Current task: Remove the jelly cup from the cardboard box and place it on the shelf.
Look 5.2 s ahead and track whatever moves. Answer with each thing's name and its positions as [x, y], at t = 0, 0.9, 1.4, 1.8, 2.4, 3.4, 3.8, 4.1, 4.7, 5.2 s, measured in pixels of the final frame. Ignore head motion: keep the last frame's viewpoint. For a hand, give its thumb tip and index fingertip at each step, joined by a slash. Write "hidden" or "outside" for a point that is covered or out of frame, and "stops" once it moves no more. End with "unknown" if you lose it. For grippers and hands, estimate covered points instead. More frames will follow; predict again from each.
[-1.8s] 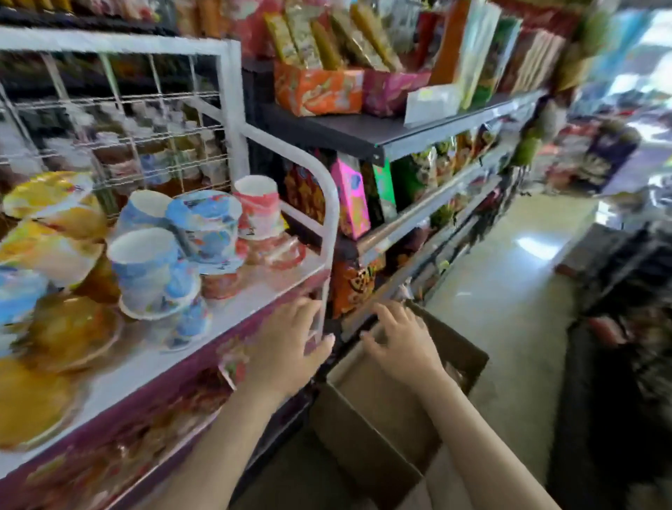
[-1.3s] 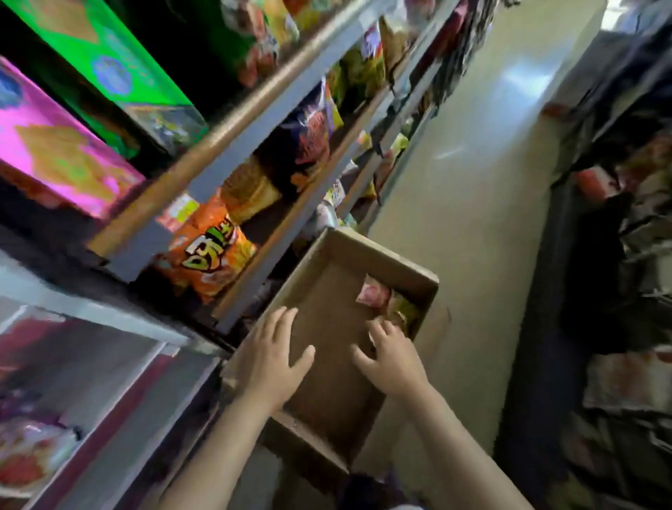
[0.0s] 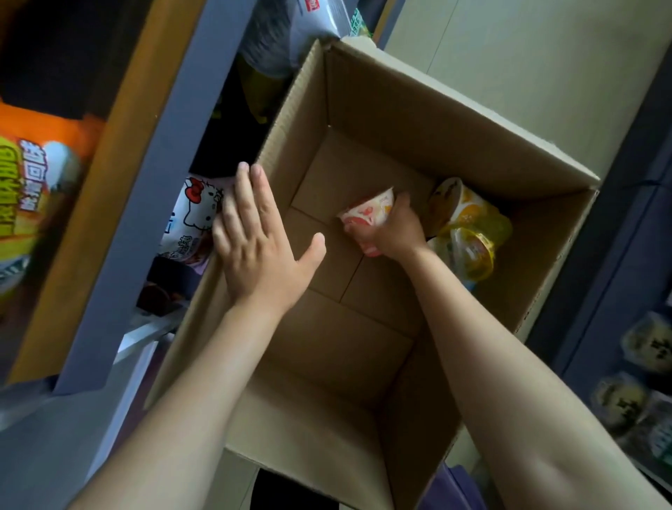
pink yogurt cup: [370, 213] [395, 298] [378, 295] [366, 307] [344, 338] hidden hidden hidden hidden hidden
green jelly cup: [475, 242] [474, 246] [461, 236] [440, 234] [390, 302] hidden hidden hidden hidden hidden
left hand: [314, 231]/[249, 171] [416, 268]/[369, 234] [397, 264]/[353, 237] [375, 275]/[334, 248] [328, 320]/[303, 295] unknown
right hand: [345, 224]/[392, 195] [453, 262]/[508, 251] [441, 244]/[465, 251] [419, 248]/[447, 271] [409, 277]/[380, 292] unknown

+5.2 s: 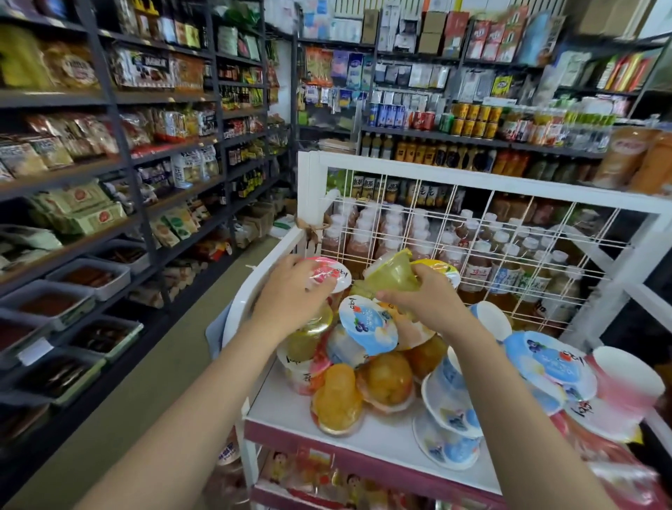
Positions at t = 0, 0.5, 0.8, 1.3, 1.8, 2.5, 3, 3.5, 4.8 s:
green jelly cup: [390, 276] [368, 315] [347, 384] [302, 414] [294, 392] [289, 383] [282, 386] [285, 395] [285, 395]
left hand: [332, 276]/[321, 261] [317, 307]/[320, 295] [299, 311]/[310, 290] [284, 431]/[274, 392] [276, 423]/[268, 395] [272, 409]/[263, 386] [257, 408]/[263, 392] outside outside
right hand: [370, 293]/[398, 274] [340, 334]/[360, 301] [322, 407]/[341, 367] [282, 439]/[302, 390] [272, 394]/[290, 351] [277, 389]/[288, 355] [279, 393]/[288, 355] outside outside

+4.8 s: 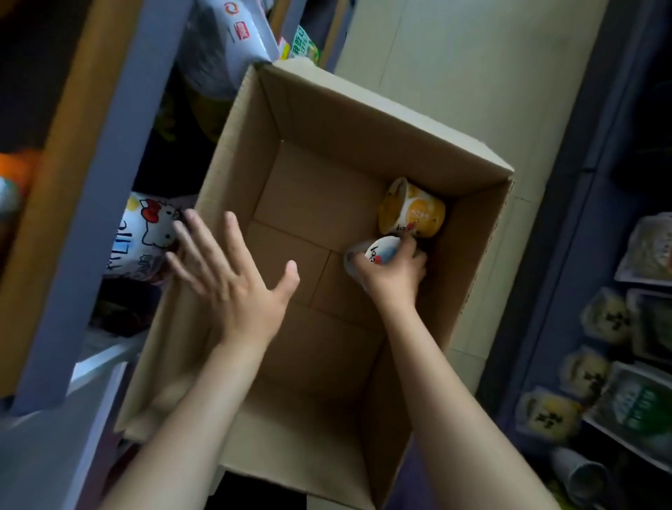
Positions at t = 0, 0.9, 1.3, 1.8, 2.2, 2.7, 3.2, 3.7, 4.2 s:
blue yogurt cup: [376, 256] [313, 239] [298, 246] [277, 283] hidden hidden hidden hidden hidden
orange yogurt cup: [412, 209] [375, 211] [349, 226] [357, 259] hidden hidden hidden hidden hidden
left hand: [287, 258]/[226, 216] [315, 220]/[300, 226] [298, 225]/[279, 230] [259, 273]/[262, 269] unknown
right hand: [357, 253]/[401, 232] [365, 217]/[402, 202] [330, 233]/[359, 225] [341, 273]/[364, 249] unknown

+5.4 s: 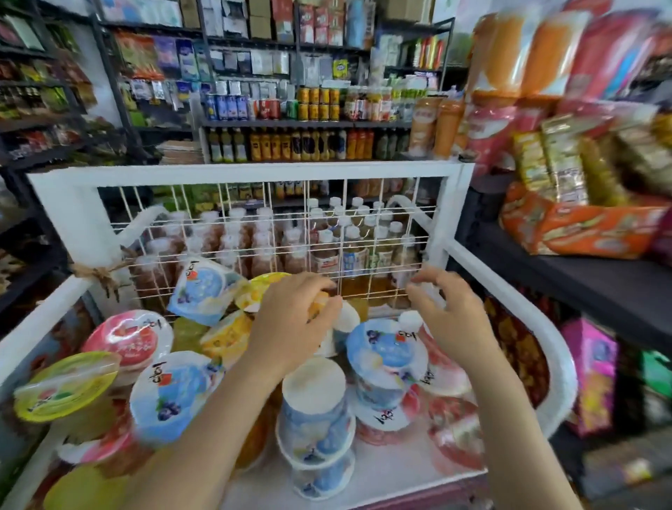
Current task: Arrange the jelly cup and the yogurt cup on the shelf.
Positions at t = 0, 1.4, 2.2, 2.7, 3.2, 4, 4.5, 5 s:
pink yogurt cup: [439, 360] [300, 269] [154, 316] [151, 320] stops
blue yogurt cup: [426, 331] [426, 331] [426, 331] [426, 331] [426, 331] [424, 322] [426, 301] [440, 249]
left hand: [337, 296]/[336, 290] [294, 307]/[264, 253] [129, 338]/[89, 299] [123, 330]/[111, 295] [419, 344]/[406, 295] [421, 333]/[381, 278] [424, 333]/[387, 286] [416, 252]/[393, 240]
right hand: [408, 286]/[409, 276] [287, 245]/[317, 218] [113, 302]/[130, 289] [158, 292]/[167, 262] [431, 297]/[435, 292] [397, 331]/[409, 303] [410, 292]/[426, 275] [452, 244]/[440, 244]

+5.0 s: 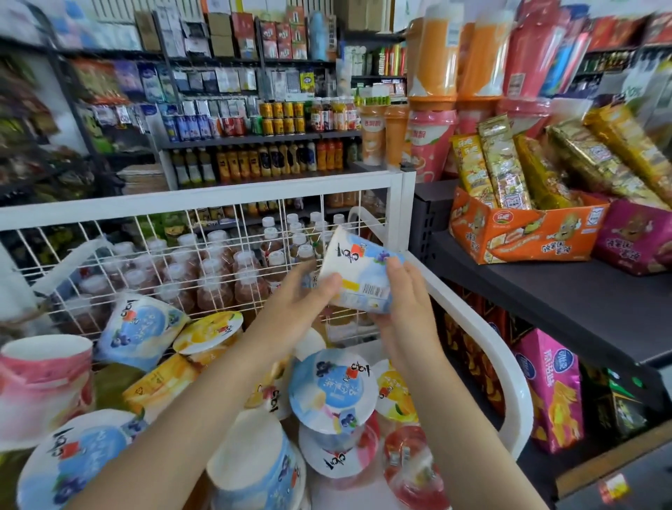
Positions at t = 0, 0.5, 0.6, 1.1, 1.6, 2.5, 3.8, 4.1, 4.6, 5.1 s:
orange yogurt cup: [271, 389] [271, 389] [271, 389] [271, 389] [271, 389] [271, 389] [264, 389] [266, 387] [279, 365] [343, 313]
blue yogurt cup: [359, 271] [360, 308] [368, 312] [376, 322] [376, 337] [364, 344] stops
blue yogurt cup: [333, 395] [333, 395] [333, 395] [333, 395] [333, 395] [333, 395] [367, 315] [372, 309] stops
left hand: [338, 276]/[326, 261] [375, 295]/[358, 265] [376, 293]/[358, 258] [353, 358]/[331, 336] [352, 361]/[329, 344] [349, 361]/[329, 342] [301, 345]/[294, 341] [301, 378]/[292, 345] [297, 330]/[295, 307] [311, 259]/[335, 273]
right hand: [384, 261]/[376, 260] [353, 311]/[367, 256] [360, 311]/[368, 268] [360, 333]/[378, 303] [372, 341]/[378, 322] [405, 378]/[414, 346] [347, 319]/[386, 276] [354, 305]/[390, 279] [345, 326]/[377, 279] [355, 300]/[354, 277]

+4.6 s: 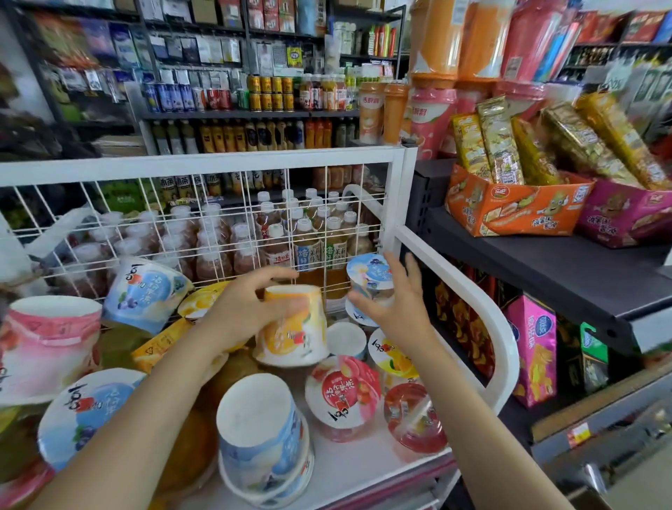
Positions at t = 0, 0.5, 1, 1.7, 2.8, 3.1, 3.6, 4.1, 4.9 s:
orange yogurt cup: [291, 325] [353, 276] [395, 300] [411, 323] [406, 319] stops
blue yogurt cup: [311, 319] [311, 319] [311, 319] [311, 319] [287, 322] [308, 236] [378, 242] [385, 240] [367, 241]
orange yogurt cup: [206, 302] [206, 302] [206, 302] [206, 302] [206, 302] [206, 302] [206, 302] [206, 302] [220, 307]
left hand: [306, 294]/[303, 273] [321, 227]/[342, 242] [381, 298]/[375, 291] [384, 312]/[377, 303] [257, 309]/[264, 296] [278, 265]/[273, 255] [377, 245]/[367, 216] [375, 248]/[362, 198] [203, 314]/[206, 299]
right hand: [350, 292]/[379, 250] [364, 265]/[362, 245] [416, 291]/[419, 276] [412, 326]/[434, 294] [282, 330]/[297, 282] [311, 251]/[344, 216] [379, 254]/[399, 229] [391, 258]/[432, 212] [209, 327]/[213, 282]

